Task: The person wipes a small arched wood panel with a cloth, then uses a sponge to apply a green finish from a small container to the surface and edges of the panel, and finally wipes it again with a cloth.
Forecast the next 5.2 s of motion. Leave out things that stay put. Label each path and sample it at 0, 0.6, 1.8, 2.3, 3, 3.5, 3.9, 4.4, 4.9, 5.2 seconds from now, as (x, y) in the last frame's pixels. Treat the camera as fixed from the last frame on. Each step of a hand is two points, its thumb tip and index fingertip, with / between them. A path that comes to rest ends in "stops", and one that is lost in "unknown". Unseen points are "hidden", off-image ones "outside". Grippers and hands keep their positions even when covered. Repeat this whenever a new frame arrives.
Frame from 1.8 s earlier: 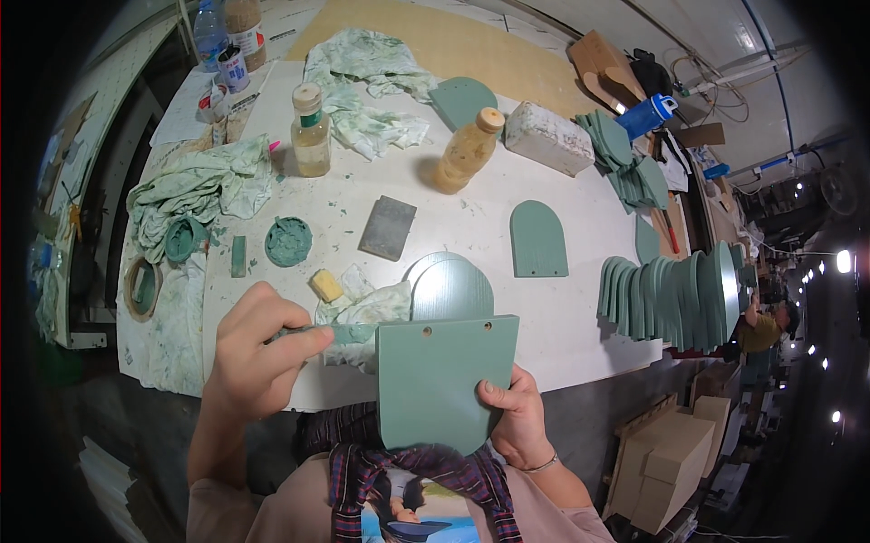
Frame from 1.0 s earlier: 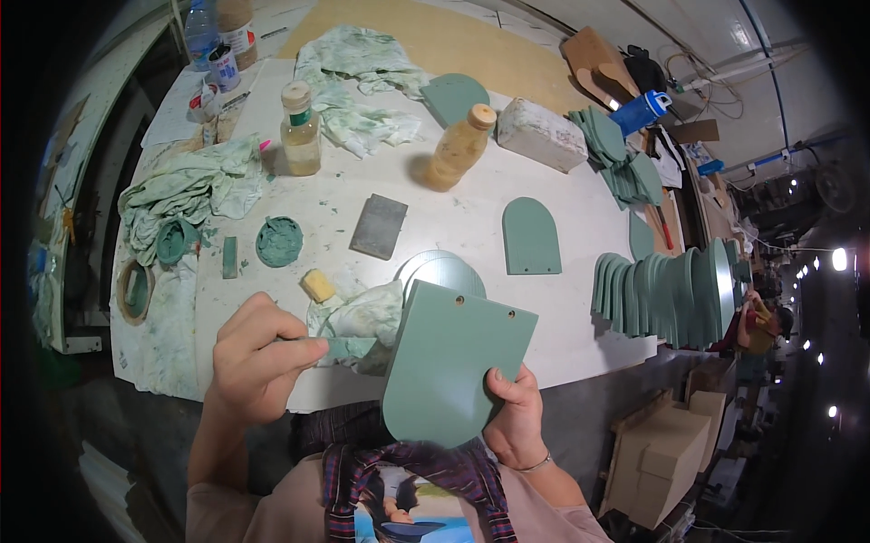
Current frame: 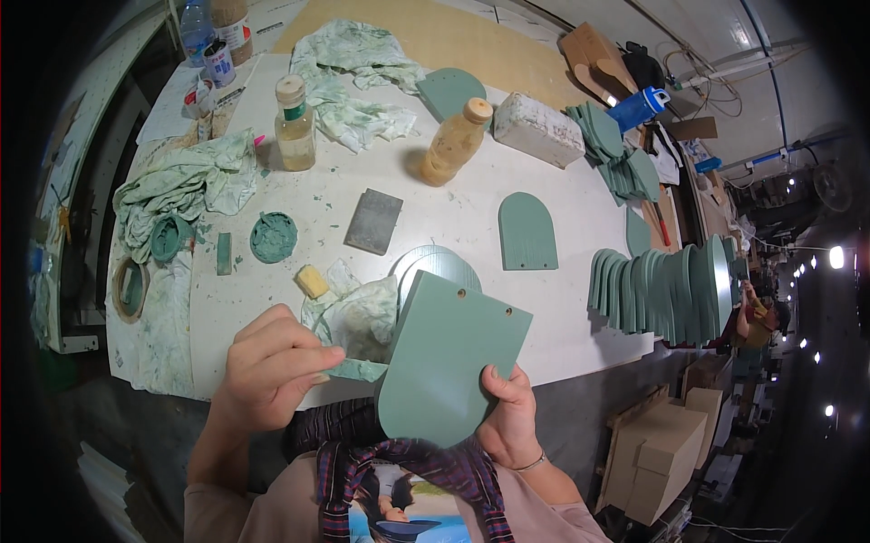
putty-coated scraper blade: (347, 368) (349, 366) (351, 384) (349, 361) (351, 359) (349, 362) (342, 360) (344, 359) (341, 325) (322, 288)
left hand: (322, 373)/(337, 354) (322, 368)/(338, 351) (323, 383)/(342, 370) (322, 369)/(338, 347) (321, 364)/(342, 344) (318, 364)/(336, 347) (321, 366)/(331, 348) (319, 361)/(332, 350) (313, 330)/(328, 319) (295, 291)/(303, 291)

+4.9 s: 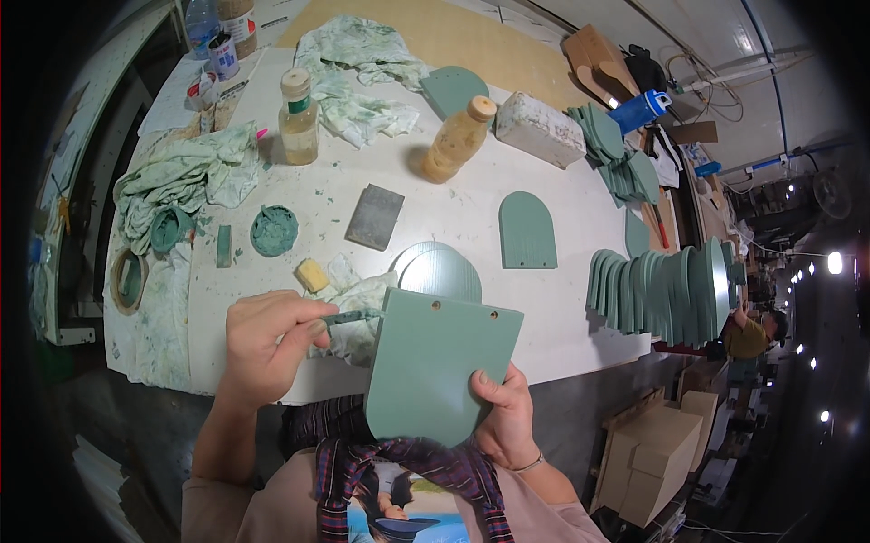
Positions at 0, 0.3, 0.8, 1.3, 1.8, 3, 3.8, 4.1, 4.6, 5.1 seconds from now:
green arched wood panel: (440, 367) (437, 367) (484, 343) (471, 362) (457, 377) (510, 309) (431, 328) (427, 331) (453, 322) (456, 387)
putty-coated scraper blade: (343, 318) (323, 281) (250, 248) (253, 259) stops
green-stained white cloth: (351, 307) (351, 307) (351, 307) (375, 321) (432, 274) (464, 390) (365, 393) (359, 396) (388, 404) (365, 343)
left hand: (314, 323)/(329, 312) (296, 284)/(304, 284) (251, 251)/(245, 243) (339, 337)/(355, 322) (398, 265)/(402, 241) (454, 331)/(454, 309) (361, 321)/(374, 305) (354, 322)/(368, 307) (380, 339)/(388, 319) (427, 359)/(432, 346)
right hand: (476, 370)/(464, 344) (473, 367)/(465, 343) (519, 349)/(515, 330) (502, 360)/(497, 341) (486, 375)/(483, 351) (529, 338)/(527, 309) (486, 358)/(479, 341) (489, 358)/(478, 345) (486, 348)/(484, 325) (475, 368)/(467, 343)

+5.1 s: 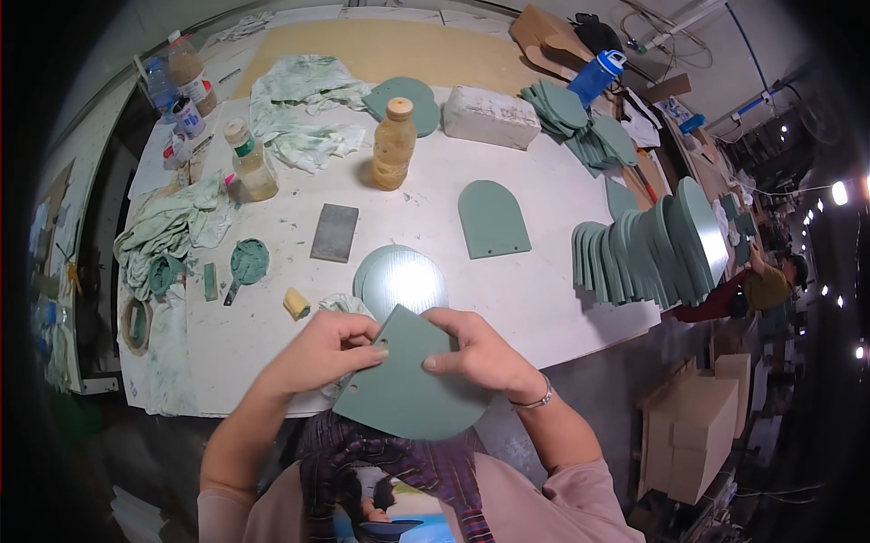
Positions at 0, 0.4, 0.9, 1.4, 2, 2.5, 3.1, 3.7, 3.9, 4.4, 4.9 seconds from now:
green arched wood panel: (412, 379) (394, 345) (412, 323) (403, 323) (418, 328) stops
putty-coated scraper blade: (234, 288) (234, 288) (234, 288) (236, 286) (288, 328) (297, 327) (297, 325) (299, 326) (295, 324) stops
left hand: (376, 353)/(383, 341) (337, 330)/(346, 331) (281, 303)/(288, 301) (235, 293)/(231, 292) (274, 334)/(265, 320) (290, 341)/(278, 323) (284, 338)/(278, 321) (283, 338)/(278, 323) (277, 337)/(274, 323) (276, 336)/(274, 322) (270, 333)/(270, 318)
right hand: (427, 357)/(418, 334) (458, 340)/(444, 319) (431, 351)/(418, 329) (427, 351)/(412, 330) (437, 362)/(421, 339) (442, 366)/(426, 343) (440, 366)/(427, 342) (439, 368)/(427, 340) (439, 369)/(431, 337) stops

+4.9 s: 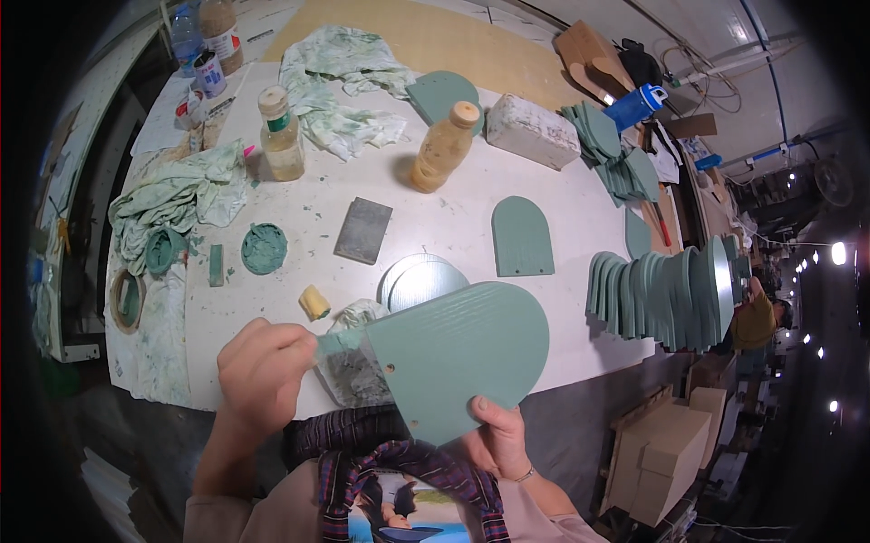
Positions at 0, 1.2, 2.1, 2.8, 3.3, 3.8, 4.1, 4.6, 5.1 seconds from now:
green arched wood panel: (459, 356) (493, 355) (490, 354) (488, 358) (486, 361) stops
putty-coated scraper blade: (333, 343) (365, 385) (361, 378) (361, 383) (361, 381) (362, 380) (360, 383) (362, 393) (360, 399)
left hand: (303, 351)/(310, 340) (330, 382)/(346, 380) (332, 380)/(340, 373) (335, 379)/(342, 377) (337, 380)/(344, 378) (338, 380)/(343, 380) (333, 381)/(340, 380) (337, 393)/(342, 383) (339, 399)/(345, 390)
right hand: (474, 398)/(469, 358) (533, 384)/(522, 331) (532, 382)/(521, 328) unknown

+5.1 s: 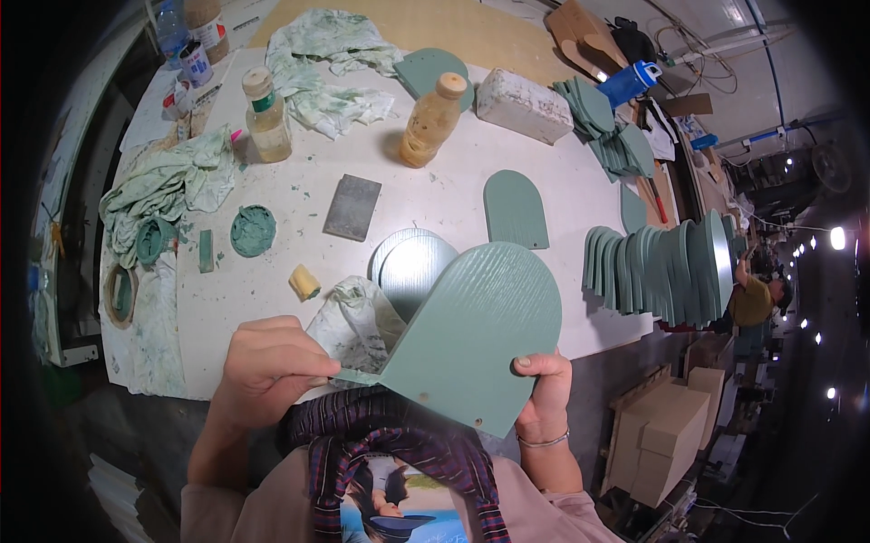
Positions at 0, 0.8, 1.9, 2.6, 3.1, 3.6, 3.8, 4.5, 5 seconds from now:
green arched wood panel: (477, 338) (473, 319) (461, 285) (435, 332) (448, 349) stops
putty-coated scraper blade: (348, 375) (358, 381) (373, 382) (328, 347) (337, 306) (358, 296) (360, 294) stops
left hand: (329, 376)/(333, 366) (327, 382)/(339, 371) (357, 388)/(360, 373) (311, 361)/(312, 340) (318, 316)/(328, 291) (338, 305)/(348, 283) (340, 303)/(351, 283) stops
right hand: (522, 364)/(503, 307) (513, 349)/(503, 299) (492, 321)/(492, 276) (468, 357)/(460, 310) (490, 352)/(470, 315) (487, 352)/(466, 317) (485, 354)/(466, 311) (484, 351)/(461, 317) unknown

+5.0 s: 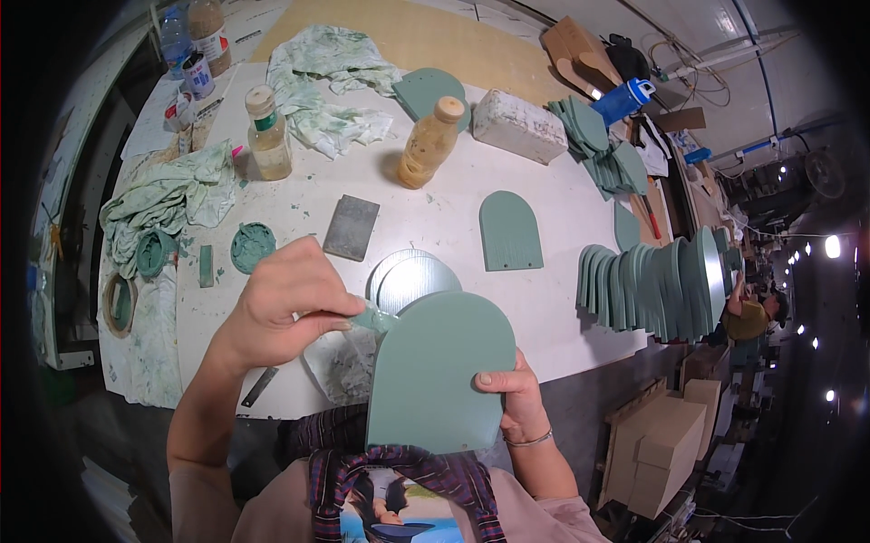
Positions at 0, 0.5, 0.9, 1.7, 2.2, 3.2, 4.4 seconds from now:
left hand: (345, 326)/(355, 309) (337, 319)/(345, 318) (338, 312)/(343, 316) (336, 332)/(351, 315) (332, 332)/(347, 319) (324, 328)/(343, 313) (307, 328)/(335, 322)

